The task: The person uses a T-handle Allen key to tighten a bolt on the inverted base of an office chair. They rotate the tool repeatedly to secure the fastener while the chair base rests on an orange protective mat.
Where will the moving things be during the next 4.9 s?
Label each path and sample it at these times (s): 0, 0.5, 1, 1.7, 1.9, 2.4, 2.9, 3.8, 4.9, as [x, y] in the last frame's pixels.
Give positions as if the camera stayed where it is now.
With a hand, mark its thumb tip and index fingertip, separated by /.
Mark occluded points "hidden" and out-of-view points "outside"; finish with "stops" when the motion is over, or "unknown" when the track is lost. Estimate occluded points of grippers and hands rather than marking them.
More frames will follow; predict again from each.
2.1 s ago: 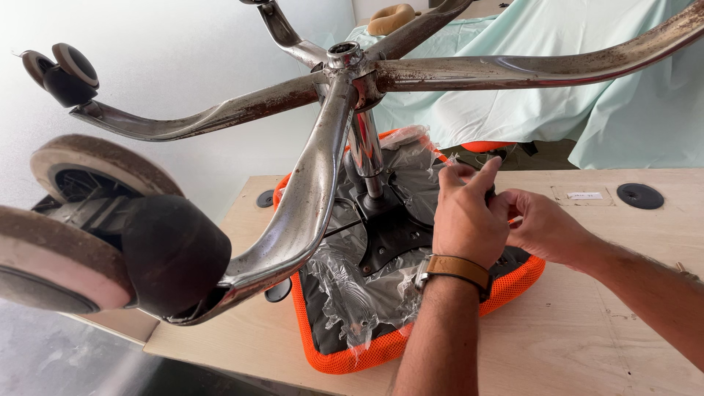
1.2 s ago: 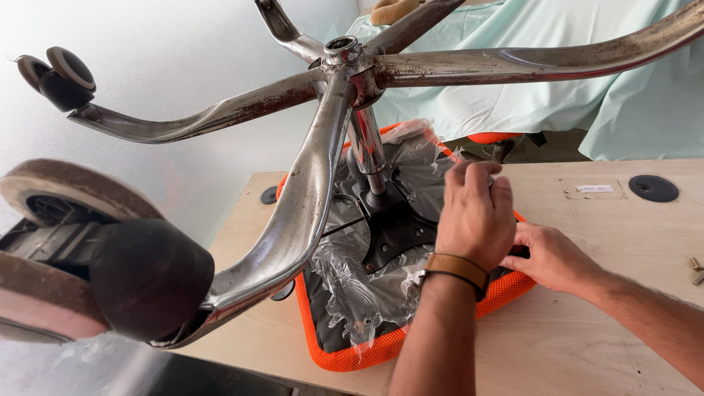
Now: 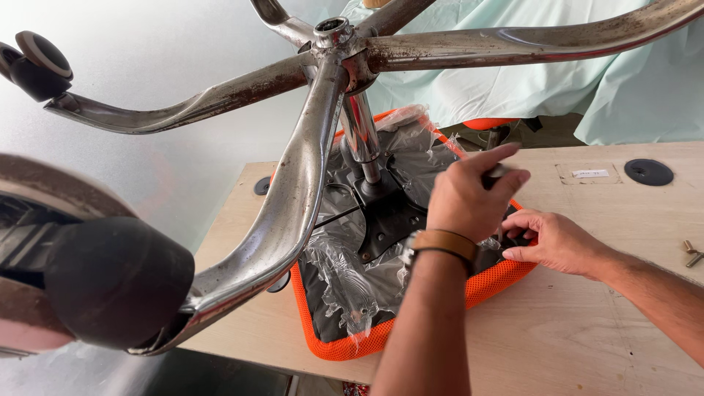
black-handled driver tool with silver cap: [494, 179] [506, 191] [501, 204] [505, 192] [488, 183] [474, 179] [520, 193] [497, 167] [501, 182]
left hand: [521, 174]/[510, 155] [532, 192]/[531, 154] [523, 202]/[517, 153] [529, 185]/[525, 166] [498, 170]/[480, 183] [493, 161]/[486, 166] [548, 198]/[557, 178] [516, 153]/[497, 146] [540, 155]/[508, 162]
right hand: [502, 255]/[498, 235] [497, 250]/[506, 239] [496, 248]/[502, 241] [500, 251]/[502, 244] [503, 252]/[507, 249] [498, 253]/[497, 242] [500, 251]/[509, 246] [496, 252]/[505, 236] [500, 255]/[505, 241]

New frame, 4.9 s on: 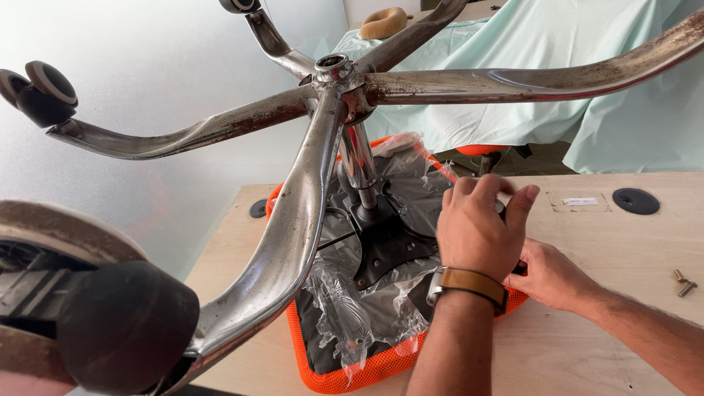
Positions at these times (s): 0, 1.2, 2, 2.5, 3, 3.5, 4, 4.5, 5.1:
black-handled driver tool with silver cap: [500, 209] [526, 217] [480, 212] [483, 209] [481, 207] [498, 205] [491, 202] [489, 199] [482, 201]
left hand: [538, 185]/[507, 190] [564, 208]/[556, 206] [482, 214]/[484, 193] [487, 215]/[491, 193] [484, 214]/[489, 194] [501, 212]/[508, 193] [493, 208]/[500, 187] [492, 206]/[497, 186] [487, 206]/[491, 189]
right hand: [498, 278]/[504, 264] [503, 268]/[500, 254] [502, 278]/[498, 278] [505, 276]/[505, 265] [500, 276]/[496, 266] [510, 276]/[511, 269] [494, 273]/[510, 257] [499, 278]/[498, 249] [493, 275]/[501, 265]

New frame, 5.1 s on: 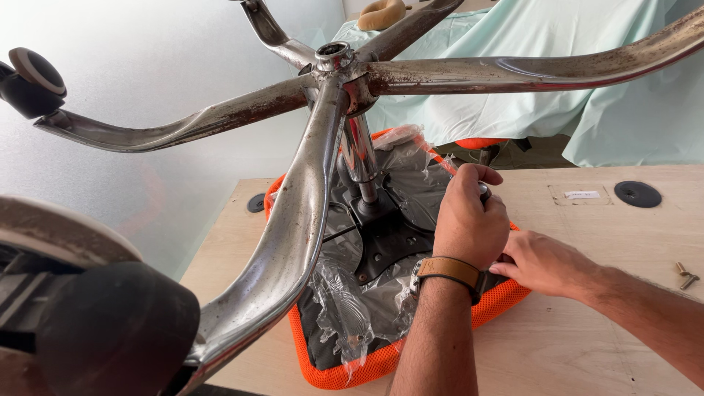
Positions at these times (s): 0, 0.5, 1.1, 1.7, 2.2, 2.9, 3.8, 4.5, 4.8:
black-handled driver tool with silver cap: [483, 195] [482, 197] [493, 202] [463, 206] [463, 209] [469, 211] [492, 195] [521, 195] [533, 195]
left hand: [488, 200]/[492, 183] [488, 200]/[490, 183] [496, 209]/[502, 189] [469, 210]/[471, 192] [475, 208]/[479, 194] [476, 206]/[484, 199] [501, 194]/[509, 183] [528, 190]/[501, 195] [563, 198]/[557, 175]

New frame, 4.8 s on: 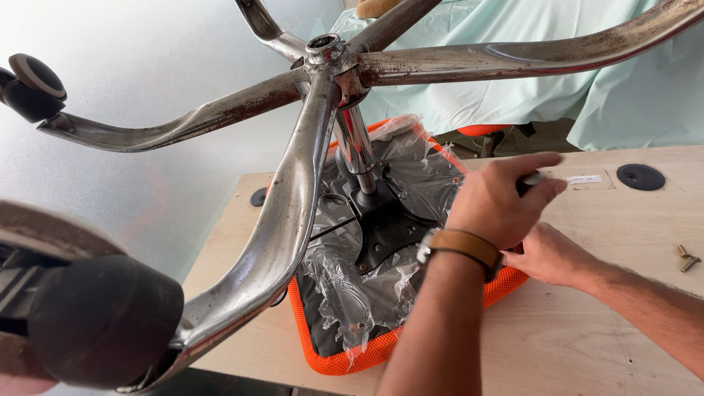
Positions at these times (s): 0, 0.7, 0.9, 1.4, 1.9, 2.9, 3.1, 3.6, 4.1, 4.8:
black-handled driver tool with silver cap: [528, 185] [508, 187] [514, 178] [507, 181] [499, 184] [509, 184] [511, 185] [507, 187] [515, 185] [520, 170]
left hand: [557, 187]/[551, 164] [522, 179]/[496, 170] [542, 170]/[511, 140] [524, 168]/[488, 173] [516, 172]/[490, 168] [532, 165]/[512, 148] [540, 191]/[519, 172] [541, 192]/[520, 168] [544, 194]/[522, 173] [543, 161]/[510, 177]
right hand: [496, 252]/[499, 240] [491, 259]/[505, 249] [496, 255]/[499, 241] [500, 262]/[507, 254] [497, 258]/[495, 241] [502, 257]/[504, 245] [500, 263]/[505, 251] [493, 260]/[500, 251] [501, 263]/[501, 251] [497, 259]/[508, 257]

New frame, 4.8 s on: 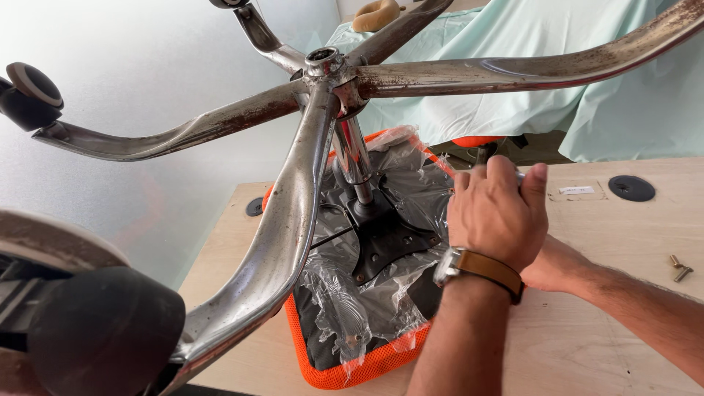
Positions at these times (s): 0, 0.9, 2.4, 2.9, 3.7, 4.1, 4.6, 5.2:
black-handled driver tool with silver cap: [519, 179] [503, 183] [521, 186] [443, 179] [380, 213] [376, 205] [406, 184] [414, 170]
small metal bolt: hidden hidden hidden [485, 258] [453, 232] hidden hidden hidden
left hand: [542, 171]/[509, 186] [521, 190]/[497, 191] [535, 189]/[500, 184] [471, 160]/[440, 167] [399, 200]/[379, 204] [397, 194]/[380, 197] [424, 177]/[397, 174] [427, 165]/[410, 156]
right hand: [496, 267]/[506, 265] [500, 270]/[502, 262] [506, 266]/[510, 257] [489, 259]/[509, 252] [458, 234]/[454, 229] [443, 236]/[439, 231] [448, 237]/[446, 229] [449, 240]/[448, 233]

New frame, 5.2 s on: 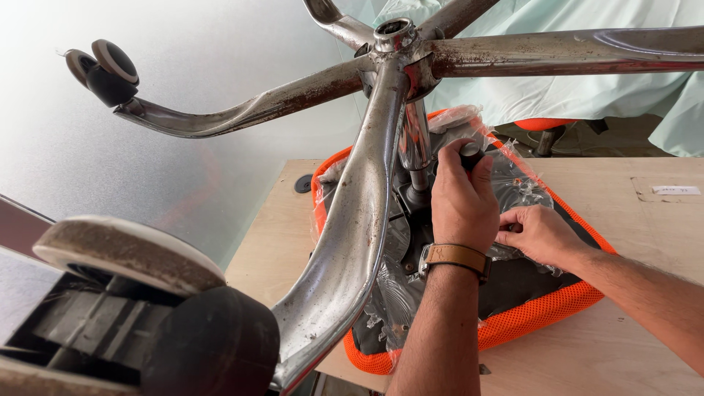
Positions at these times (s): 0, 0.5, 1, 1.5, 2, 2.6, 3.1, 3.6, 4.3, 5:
black-handled driver tool with silver cap: [471, 160] [479, 158] [484, 159] [494, 156] [496, 152] [502, 150] [494, 160] [495, 159] [496, 157] [470, 148]
left hand: [487, 155]/[467, 144] [495, 155]/[475, 144] [498, 154]/[482, 136] [514, 154]/[491, 126] [526, 156]/[489, 143] [506, 151]/[505, 130] [502, 155]/[499, 130] [496, 166]/[479, 124] [502, 160]/[498, 138] [499, 156]/[479, 137]

